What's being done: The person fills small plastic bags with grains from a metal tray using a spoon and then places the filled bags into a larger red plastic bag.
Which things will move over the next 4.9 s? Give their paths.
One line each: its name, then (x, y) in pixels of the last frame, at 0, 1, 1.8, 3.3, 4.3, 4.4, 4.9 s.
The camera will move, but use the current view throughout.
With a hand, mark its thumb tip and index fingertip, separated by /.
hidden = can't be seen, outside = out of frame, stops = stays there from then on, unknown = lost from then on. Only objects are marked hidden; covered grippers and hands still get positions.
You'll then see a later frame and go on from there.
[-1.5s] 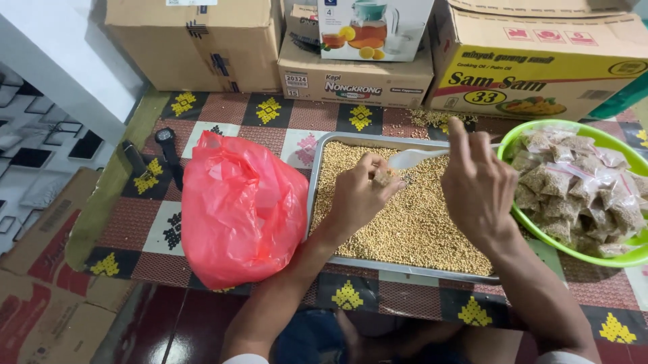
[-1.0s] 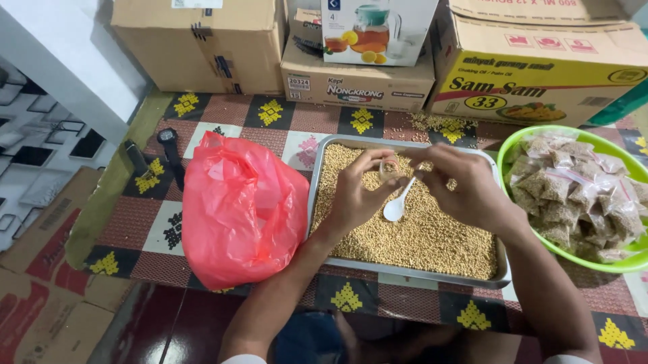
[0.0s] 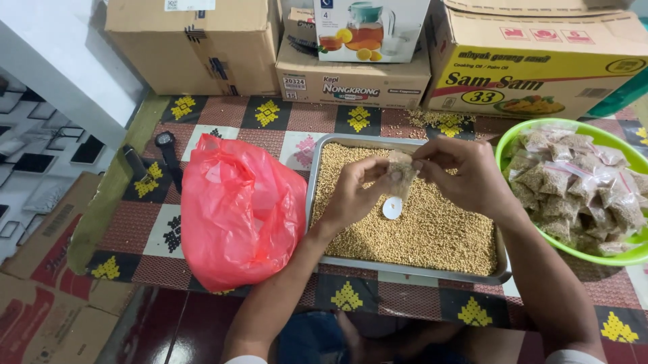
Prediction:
small clear zip bag: (400, 174) (396, 164) (395, 178) (399, 190) hidden hidden hidden
left hand: (398, 181)/(404, 170) (395, 173)/(398, 160) (395, 171)/(402, 168) (398, 181)/(404, 174) (398, 186)/(394, 189) (396, 187)/(393, 188) (391, 183)/(389, 182)
right hand: (422, 167)/(415, 157) (419, 166)/(416, 157) (409, 177)/(407, 169) (415, 189)/(413, 183) (279, 216)/(249, 215) (261, 214)/(252, 217) (263, 217)/(273, 220)

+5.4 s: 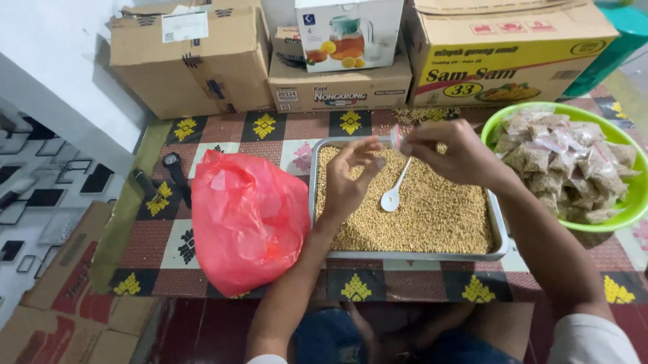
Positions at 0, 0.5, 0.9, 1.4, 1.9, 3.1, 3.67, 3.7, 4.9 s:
white plastic spoon: (395, 192) (395, 192) (395, 192) (395, 192) (395, 192) (395, 192) (407, 167) (404, 170) (413, 151)
small clear zip bag: (392, 140) (392, 157) (393, 157) (396, 164) (401, 172) (389, 165) (387, 169) (386, 168) (394, 165)
left hand: (387, 161)/(380, 140) (396, 169)/(392, 148) (388, 159)/(397, 151) (398, 172)/(393, 147) (394, 178)/(403, 150) (398, 174)/(396, 156) (393, 177)/(393, 157) (392, 178)/(393, 157) (399, 172)/(393, 160)
right hand: (407, 150)/(400, 151) (399, 169)/(391, 164) (401, 158)/(397, 147) (403, 164)/(405, 155) (404, 173)/(398, 168) (408, 186)/(399, 180) (433, 163)/(423, 167) (429, 166)/(419, 171) (440, 159)/(425, 142)

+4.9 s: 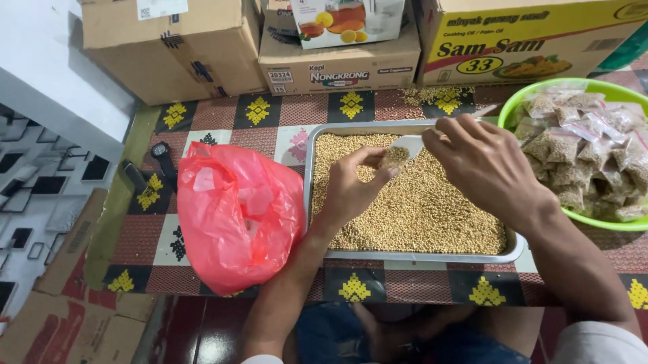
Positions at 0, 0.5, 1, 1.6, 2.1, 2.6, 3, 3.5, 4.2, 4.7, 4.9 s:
white plastic spoon: (415, 144) (414, 176) (409, 188) stops
small clear zip bag: (393, 160) (385, 165) (399, 164) (395, 165) (390, 170) (430, 155) (600, 136) hidden hidden hidden hidden
small clear zip bag: hidden hidden hidden hidden hidden hidden hidden hidden hidden (312, 195) (399, 152)
left hand: (397, 169)/(393, 154) (389, 165)/(383, 153) (403, 188)/(403, 148) (392, 166)/(396, 156) (394, 168)/(399, 165) (377, 160)/(386, 147) (397, 177)/(392, 172) (389, 167)/(384, 168) (393, 169)/(386, 165) (382, 163)/(379, 150) (379, 155)/(379, 141)
right hand: (447, 153)/(429, 134) (420, 154)/(411, 149) (411, 163)/(403, 158) (408, 162)/(401, 158) (396, 167)/(390, 165) (450, 150)/(441, 144) (611, 106)/(609, 111) (302, 220)/(286, 221) (260, 229)/(266, 225) (329, 190)/(307, 189) (412, 163)/(398, 162)

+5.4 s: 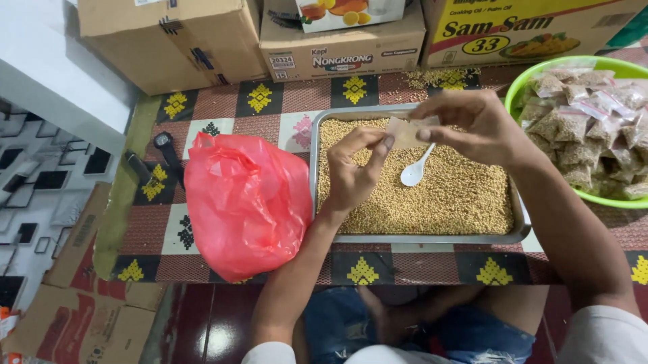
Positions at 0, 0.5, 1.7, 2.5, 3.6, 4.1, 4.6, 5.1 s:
white plastic spoon: (418, 167) (418, 167) (418, 167) (425, 151) (426, 154) (421, 130) (419, 150) (418, 146)
small clear zip bag: (411, 132) (410, 136) (396, 143) (389, 143) (385, 150) (390, 152) (371, 133) (376, 141)
left hand: (394, 140)/(397, 141) (408, 172)/(386, 105) (404, 151)/(401, 131) (401, 148)/(394, 125) (402, 157)/(390, 128) (411, 161)/(398, 137) (379, 133)/(369, 115) (394, 148)/(379, 125)
right hand: (422, 138)/(412, 126) (429, 124)/(419, 127) (422, 143)/(403, 121) (446, 140)/(437, 135) (447, 137)/(436, 139) (454, 126)/(427, 116) (450, 134)/(440, 139) (443, 128)/(433, 133)

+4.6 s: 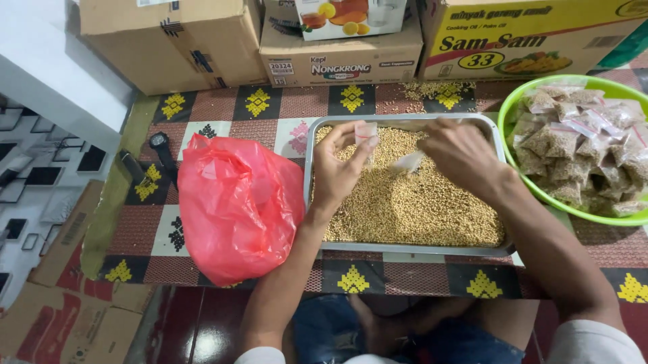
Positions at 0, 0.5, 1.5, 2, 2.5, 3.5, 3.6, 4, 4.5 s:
white plastic spoon: (413, 160) (412, 156) (398, 194) (432, 133) (421, 119) (417, 127) (416, 127) (417, 169) (407, 185)
small clear zip bag: (366, 142) (371, 149) (370, 143) (375, 154) (375, 150) (376, 156) (376, 155) (378, 145) (392, 149)
left hand: (374, 142)/(365, 124) (389, 157)/(374, 134) (375, 140)/(373, 124) (392, 157)/(381, 133) (393, 153)/(381, 136) (398, 159)/(386, 137) (398, 161)/(383, 135) (392, 153)/(377, 122) (409, 175)/(394, 127)
right hand: (444, 145)/(434, 150) (437, 140)/(427, 144) (414, 178)/(404, 186) (457, 117)/(447, 112) (456, 113)/(443, 114) (451, 118)/(429, 109) (449, 120)/(430, 108) (439, 154)/(423, 145) (407, 153)/(396, 152)

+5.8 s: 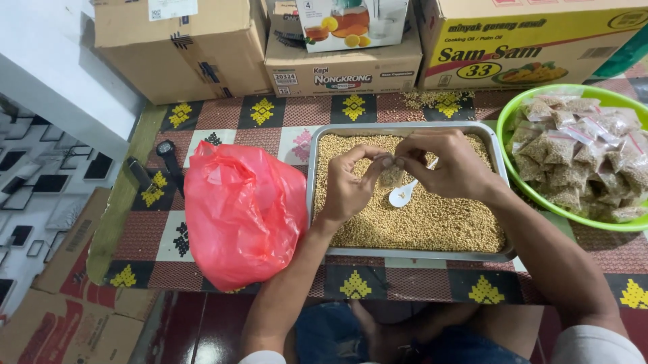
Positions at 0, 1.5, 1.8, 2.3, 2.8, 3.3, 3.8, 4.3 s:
small clear zip bag: (391, 172) (390, 170) (400, 169) (588, 145) hidden hidden hidden hidden
left hand: (392, 160)/(394, 156) (388, 158)/(392, 156) (386, 153)/(391, 140) (396, 162)/(396, 150) (396, 165)/(398, 157) (395, 167)/(397, 160) (393, 166)/(393, 151) (377, 150)/(376, 136)
right hand: (403, 165)/(399, 163) (398, 164)/(395, 162) (411, 162)/(409, 155) (587, 121)/(597, 121) (293, 192)/(275, 194) (257, 222)/(254, 217) (251, 229)/(255, 229) (391, 142)/(379, 141)

